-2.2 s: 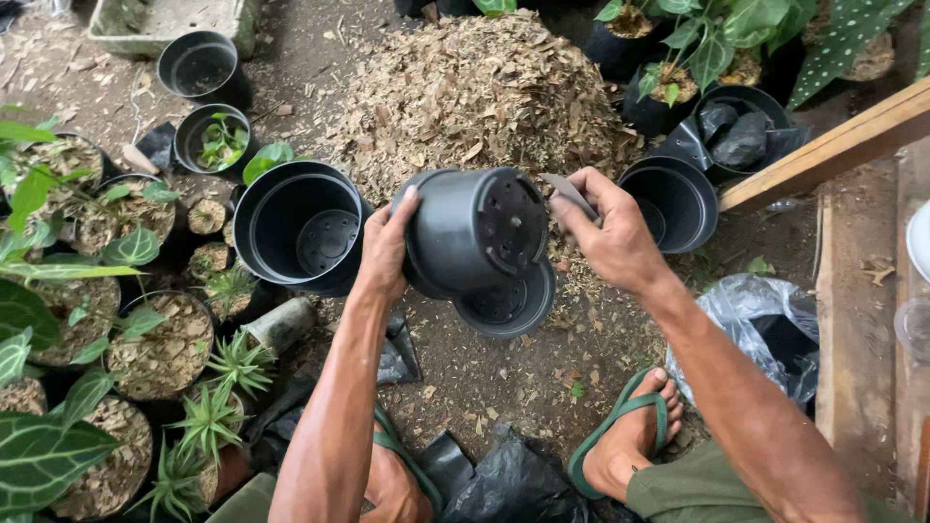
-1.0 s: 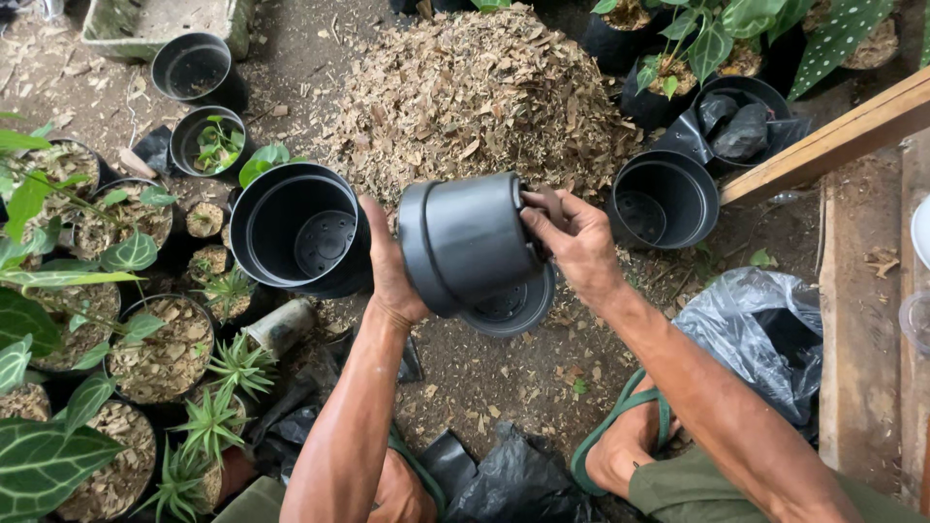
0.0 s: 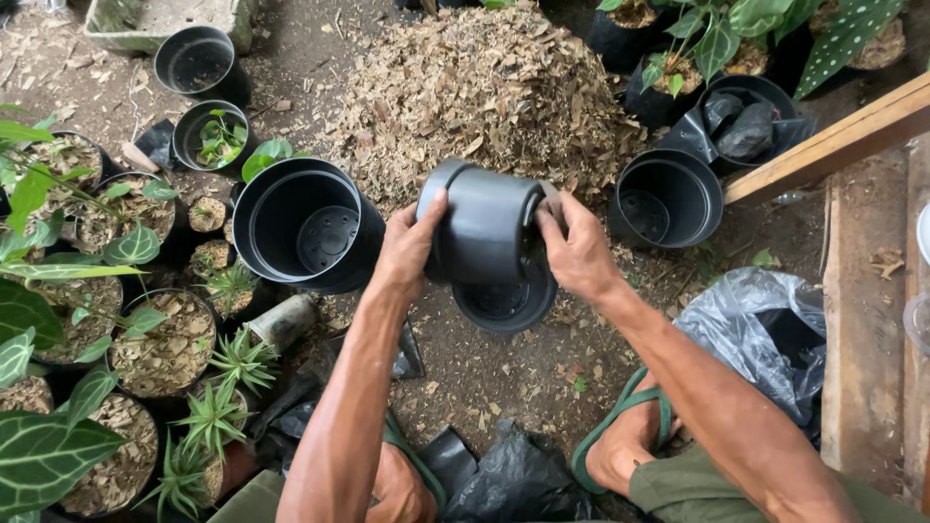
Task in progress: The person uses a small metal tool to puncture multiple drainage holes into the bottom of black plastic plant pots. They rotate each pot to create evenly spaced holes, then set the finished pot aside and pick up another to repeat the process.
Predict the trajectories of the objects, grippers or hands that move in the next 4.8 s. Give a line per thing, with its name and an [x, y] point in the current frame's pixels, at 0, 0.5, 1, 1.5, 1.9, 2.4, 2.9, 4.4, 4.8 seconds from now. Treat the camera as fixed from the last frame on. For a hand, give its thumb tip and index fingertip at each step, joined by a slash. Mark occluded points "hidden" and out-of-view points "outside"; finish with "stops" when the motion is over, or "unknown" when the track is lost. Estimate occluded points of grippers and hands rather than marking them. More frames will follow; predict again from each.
black plastic plant pot: [481, 224] [484, 225] [490, 220] [482, 223] [501, 227] [486, 208] [453, 203] [465, 224] [488, 201]
small metal blade tool: [552, 205] [554, 217] [555, 213] [555, 220] [570, 212] [602, 197] [552, 221] [532, 218] [558, 210]
left hand: [441, 189]/[459, 204] [454, 189]/[458, 199] [454, 187]/[455, 186] [450, 185]/[454, 192] [457, 190]/[466, 193] [420, 184]/[438, 186] [377, 163]/[395, 174] [414, 186]/[419, 196] [447, 202]/[449, 212]
right hand: [541, 211]/[536, 216] [543, 217]/[546, 230] [548, 207]/[553, 228] [543, 221]/[534, 235] [565, 206]/[566, 232] [579, 192]/[579, 221] [541, 238]/[545, 230] [533, 218]/[530, 237] [555, 201]/[546, 223]

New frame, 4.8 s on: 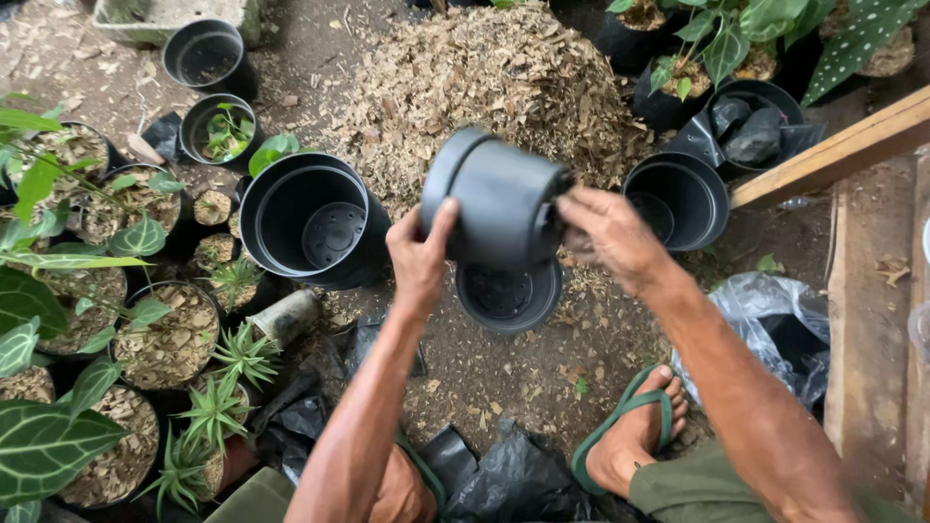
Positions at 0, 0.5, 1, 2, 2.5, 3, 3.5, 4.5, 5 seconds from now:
black plastic plant pot: [494, 200] [484, 235] [471, 203] [478, 197] [482, 209] [449, 218] [467, 236] [464, 227] [475, 191]
small metal blade tool: [564, 211] [535, 226] [537, 229] [556, 206] [557, 213] [547, 217] [537, 205] [528, 227] [540, 236]
left hand: [453, 200]/[454, 210] [450, 189]/[455, 201] [432, 192]/[436, 193] [443, 184]/[449, 186] [454, 187]/[455, 191] [383, 176]/[394, 187] [424, 180]/[423, 196] [421, 182]/[423, 188] [427, 198]/[431, 198]
right hand: [561, 202]/[552, 223] [535, 226]/[546, 223] [534, 228]/[528, 248] [532, 230]/[534, 206] [539, 217]/[547, 221] [555, 210]/[552, 222] [539, 209]/[548, 205] [530, 230]/[523, 242] [542, 220]/[542, 243]

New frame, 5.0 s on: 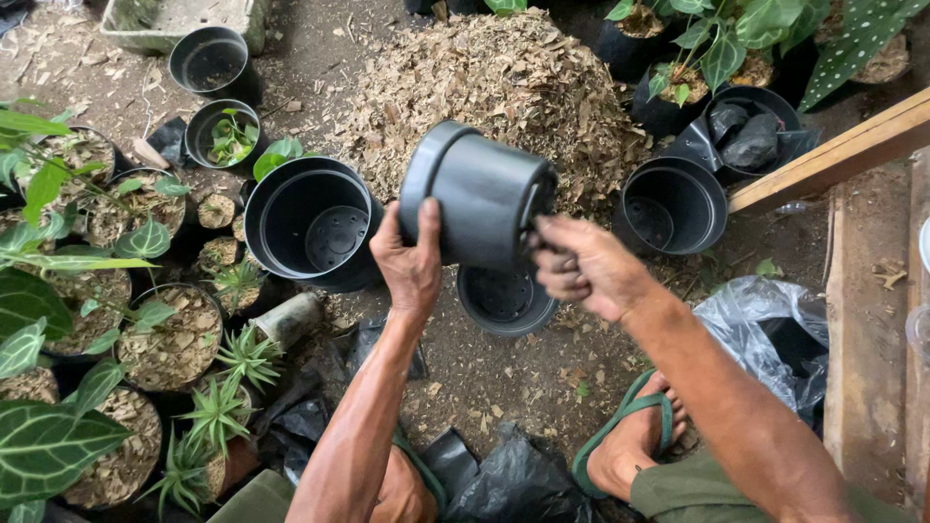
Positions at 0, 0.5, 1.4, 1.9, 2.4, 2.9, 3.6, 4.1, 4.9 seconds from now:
black plastic plant pot: [477, 195] [487, 221] [488, 239] [482, 246] [478, 246] [477, 244] [488, 206] [489, 244] [481, 222]
small metal blade tool: [541, 240] [532, 221] [554, 201] [550, 206] [545, 207] [543, 212] [549, 231] [543, 221] [552, 211]
left hand: [429, 201]/[433, 202] [439, 191]/[448, 204] [442, 190]/[444, 204] [438, 193]/[435, 207] [439, 193]/[434, 210] [445, 190]/[436, 207] [436, 205]/[439, 205] [455, 200]/[461, 212] [433, 190]/[443, 202]
right hand: [543, 224]/[543, 247] [539, 218]/[551, 222] [561, 203]/[572, 208] [556, 210]/[568, 214] [550, 213]/[561, 213] [556, 220]/[558, 211] [555, 223]/[555, 249] [547, 219]/[559, 222] [561, 213]/[566, 217]

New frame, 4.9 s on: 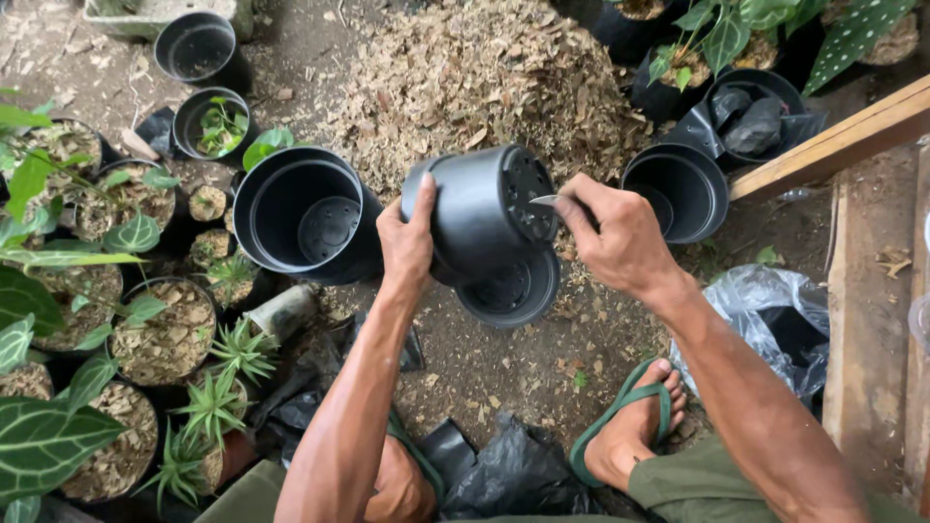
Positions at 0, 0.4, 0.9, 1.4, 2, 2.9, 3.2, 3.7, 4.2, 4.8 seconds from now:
black plastic plant pot: [478, 212] [464, 202] [482, 215] [488, 234] [482, 240] [494, 191] [485, 210] [474, 198] [467, 178] [478, 219]
small metal blade tool: [549, 200] [533, 231] [574, 186] [540, 200] [539, 204] [565, 204] [545, 213] [532, 216] [539, 231] [556, 199]
left hand: [428, 180]/[439, 191] [428, 191]/[431, 187] [436, 182]/[443, 187] [445, 193]/[451, 197] [441, 189]/[446, 198] [450, 200]/[464, 190] [448, 198]/[458, 206] [436, 183]/[443, 186] [450, 205]/[453, 210] [419, 182]/[438, 177]
right hand: [558, 202]/[564, 207] [531, 228]/[535, 253] [571, 194]/[567, 206] [544, 193]/[536, 211] [547, 207]/[553, 206] [549, 207]/[546, 212] [541, 221]/[542, 214] [539, 221]/[545, 218] [544, 220]/[546, 241] [532, 216]/[534, 198]

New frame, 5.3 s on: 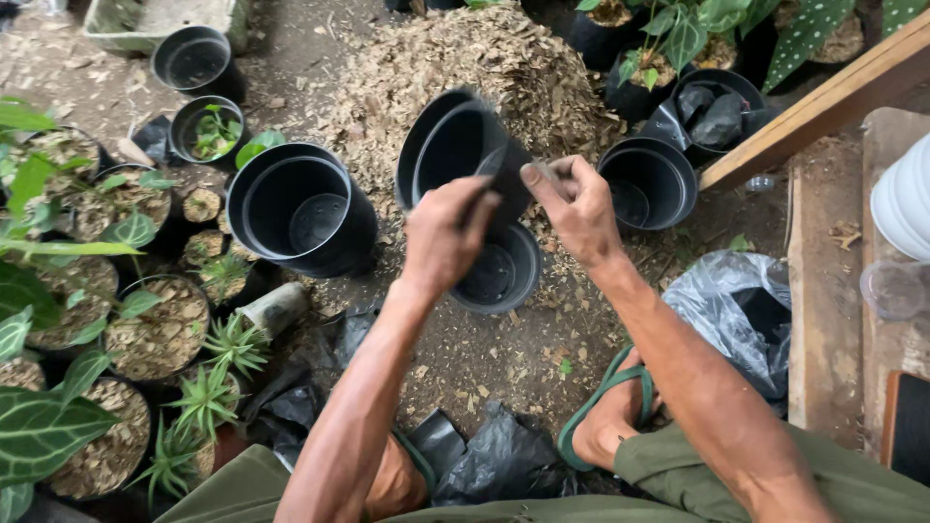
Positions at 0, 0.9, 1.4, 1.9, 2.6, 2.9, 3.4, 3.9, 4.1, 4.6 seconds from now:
black plastic plant pot: [464, 163] [658, 177] stops
black plastic plant pot: [292, 202] [292, 202] [292, 202] [298, 202] [256, 113] [421, 145] [471, 207] [456, 212] stops
small metal blade tool: [554, 179] [711, 222] [489, 184] [464, 211] [499, 177] [562, 137] [527, 167] [507, 192] [506, 196] [512, 186]
left hand: [491, 198]/[485, 176] [626, 207]/[648, 184] [447, 178]/[416, 159] [379, 194]/[367, 194] [320, 114]/[311, 142] [357, 114]/[367, 126] [415, 166]/[428, 178] [412, 163]/[412, 177] stops
right hand: [531, 177]/[542, 183] [695, 183]/[692, 223] [467, 183]/[481, 177] [446, 217]/[456, 213] [495, 178]/[490, 181] [568, 137]/[564, 137] [534, 169]/[542, 170] [509, 197]/[520, 193] [508, 201]/[518, 198] [515, 190]/[523, 187]

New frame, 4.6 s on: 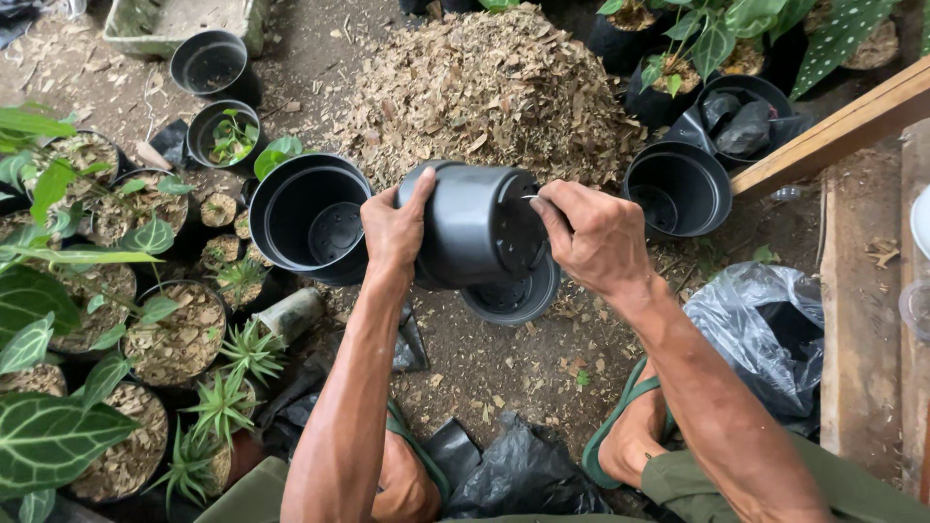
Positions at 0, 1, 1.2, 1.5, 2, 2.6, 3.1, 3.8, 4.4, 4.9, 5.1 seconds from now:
black plastic plant pot: [472, 225] [477, 183] [489, 200] [493, 230] [470, 208] [454, 188] [478, 171] [459, 198] [465, 201] [455, 200] [444, 204]
small metal blade tool: [533, 196] [537, 230] [548, 213] [538, 225] [529, 227] [526, 226] [536, 244] [546, 210] [541, 210] [540, 224] [559, 210]
left hand: [432, 172]/[430, 185] [436, 203]/[431, 202] [452, 203]/[458, 187] [447, 193]/[456, 191] [431, 186]/[442, 190] [414, 186]/[425, 188] [461, 215]/[456, 219] [409, 197]/[418, 192] [431, 192]/[438, 194] [411, 190]/[420, 190] [390, 186]/[398, 185]
right hand: [536, 201]/[544, 197] [534, 209]/[536, 240] [543, 210]/[541, 236] [532, 225]/[540, 245] [534, 226]/[540, 223] [527, 228]/[528, 250] [537, 233]/[541, 254] [527, 224]/[524, 220] [527, 218]/[520, 225] [540, 210]/[537, 224] [536, 224]/[537, 222]

